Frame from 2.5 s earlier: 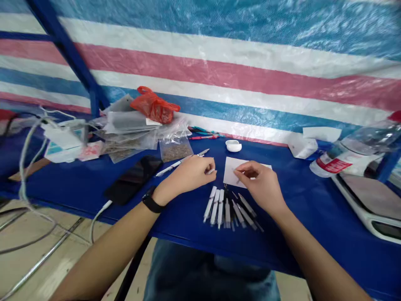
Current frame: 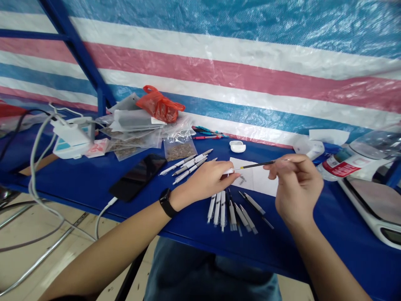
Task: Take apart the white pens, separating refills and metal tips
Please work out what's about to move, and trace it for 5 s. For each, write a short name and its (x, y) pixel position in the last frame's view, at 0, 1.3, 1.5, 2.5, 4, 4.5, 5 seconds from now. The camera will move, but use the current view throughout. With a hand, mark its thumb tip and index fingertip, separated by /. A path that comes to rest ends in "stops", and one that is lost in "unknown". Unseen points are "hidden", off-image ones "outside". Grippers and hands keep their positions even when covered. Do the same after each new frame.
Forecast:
white pen barrel: (229, 171) hidden hidden hidden (234, 175) stops
grey pen grip with metal tip: (254, 203) (254, 203) (254, 203) (254, 203) (250, 169) (250, 175) (250, 174)
black pen refill: (258, 165) (250, 168) (249, 169) (248, 168) hidden hidden hidden
left hand: (239, 175)/(227, 181) (245, 169)/(232, 189) (247, 170)/(232, 189) (245, 169)/(232, 187) (242, 179)/(241, 188) (237, 178)/(242, 177) (238, 178)/(242, 176)
right hand: (275, 158)/(280, 164) (262, 159)/(267, 161) (256, 162)/(262, 164) (251, 163)/(250, 164) (255, 166)/(256, 164) (256, 160)/(265, 187) (256, 159)/(262, 186)

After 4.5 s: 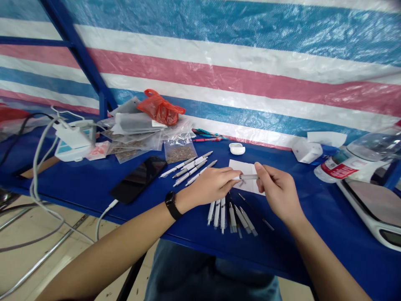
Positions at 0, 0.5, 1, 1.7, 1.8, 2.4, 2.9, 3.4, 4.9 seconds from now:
white pen barrel: (236, 178) (235, 178) (234, 175) (236, 180) (236, 179) (226, 164) (205, 185) hidden hidden
white pen barrel: (211, 212) (211, 212) (211, 212) (211, 212) (211, 212) (211, 212) (211, 212) (215, 192) (232, 173)
grey pen grip with metal tip: (249, 177) (249, 176) (247, 174) (247, 179) (248, 178) (238, 160) (214, 176) (213, 173) hidden
black pen refill: hidden hidden hidden hidden hidden hidden (268, 221) (260, 211) (255, 169)
left hand: (237, 180)/(241, 179) (237, 180)/(242, 178) (238, 178)/(238, 180) (240, 183)/(239, 186) (239, 181)/(238, 185) (223, 168)/(228, 157) (206, 176)/(205, 175) (206, 196)/(207, 197) (229, 176)/(230, 177)
right hand: (255, 162)/(264, 189) (255, 161)/(261, 188) (252, 163)/(257, 182) (247, 165)/(258, 190) (248, 165)/(257, 188) (249, 164)/(252, 186) (247, 189)/(254, 196) (248, 194)/(251, 197) (261, 162)/(270, 167)

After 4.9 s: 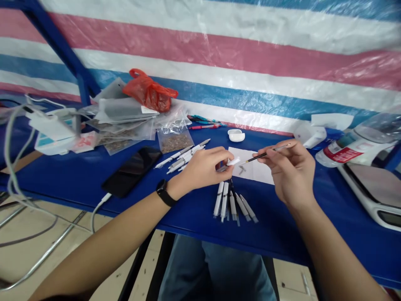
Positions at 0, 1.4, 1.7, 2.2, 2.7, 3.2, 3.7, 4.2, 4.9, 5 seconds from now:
white pen barrel: (232, 162) (224, 148) (227, 150) (230, 153) (231, 155) (230, 157) (231, 158) (232, 161) stops
black pen refill: (258, 156) (236, 138) (241, 140) (243, 144) (246, 145) (245, 148) (246, 150) (248, 155) stops
left hand: (229, 166)/(230, 166) (225, 152)/(223, 149) (227, 154)/(226, 153) (228, 157)/(227, 156) (229, 159)/(228, 158) (230, 161)/(230, 159) (229, 162)/(230, 160) (231, 164)/(231, 163) stops
right hand: (265, 149)/(275, 153) (246, 165)/(244, 165) (243, 166)/(239, 170) (243, 167)/(240, 169) (245, 164)/(243, 164) (247, 164)/(246, 161) (247, 167)/(240, 164) (267, 144)/(272, 143) (260, 147)/(267, 147) (262, 146)/(269, 145)

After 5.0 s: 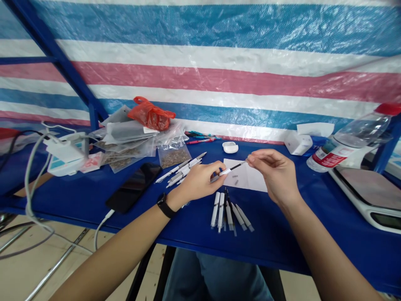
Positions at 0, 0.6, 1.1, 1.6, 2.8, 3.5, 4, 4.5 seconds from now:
right hand: (246, 157)/(254, 155) (250, 154)/(257, 154) (248, 155)/(255, 156) (241, 159)/(249, 160) (254, 153)/(260, 152) (254, 153)/(260, 152) (243, 158)/(247, 157) (237, 163)/(242, 159)

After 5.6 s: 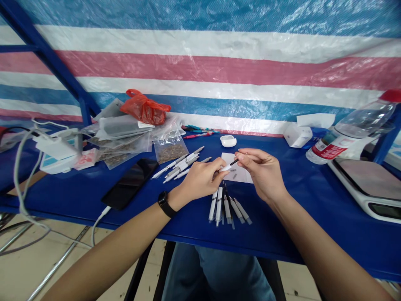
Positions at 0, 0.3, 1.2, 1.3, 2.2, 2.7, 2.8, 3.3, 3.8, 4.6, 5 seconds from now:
grey pen grip with metal tip: (243, 211) (243, 211) (243, 211) (243, 211) (249, 172) (268, 148) (267, 148) (244, 159) (243, 166) (236, 163) (236, 160)
left hand: (226, 171)/(223, 173) (227, 171)/(224, 172) (228, 169)/(226, 169) (226, 168)/(224, 167) (225, 167)/(222, 166) (227, 169)/(224, 168) (226, 169)/(225, 169) (227, 169)/(226, 170) (228, 171)/(227, 172) (225, 167)/(229, 162) (224, 166)/(228, 161)
right hand: (237, 155)/(240, 151) (237, 155)/(240, 151) (236, 157)/(238, 145) (234, 167)/(238, 164) (248, 169)/(252, 169) (277, 141)/(286, 144) (275, 142)/(285, 145) (248, 155)/(252, 155) (245, 152)/(260, 178) (238, 157)/(241, 163) (239, 155)/(243, 164)

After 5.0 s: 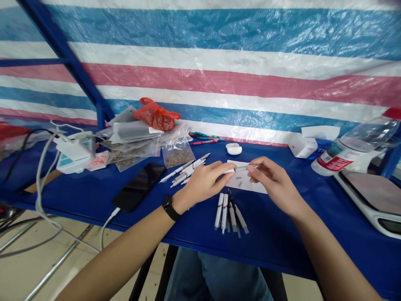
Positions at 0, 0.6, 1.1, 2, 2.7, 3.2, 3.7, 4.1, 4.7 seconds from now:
white pen barrel: (230, 171) (231, 176) (230, 173) (193, 204) (203, 186) stops
white pen barrel: (219, 212) (219, 212) (219, 212) (219, 212) hidden hidden (213, 194) (238, 193) (261, 186)
grey pen grip with metal tip: (242, 168) (244, 176) (241, 173) (208, 176) stops
grey pen grip with metal tip: (242, 219) (242, 219) (242, 219) (242, 213) (246, 208) (251, 197) (263, 185) (273, 181) (279, 178)
black pen refill: hidden hidden hidden (232, 199) (231, 201) (243, 193) (258, 175) (270, 167) (277, 162)
left hand: (231, 173)/(234, 168) (233, 177)/(233, 175) (232, 177)/(233, 172) (203, 180)/(198, 185) (215, 201)/(213, 197) (213, 200)/(208, 196) (204, 202)/(205, 206) (226, 196)/(228, 201) (250, 190)/(252, 192)
right hand: (247, 164)/(249, 173) (248, 160)/(256, 186) (244, 162)/(253, 184) (240, 216)/(248, 215) (247, 209)/(249, 211) (251, 206)/(258, 207) (250, 179)/(258, 187) (262, 172)/(263, 179) (267, 173)/(271, 177)

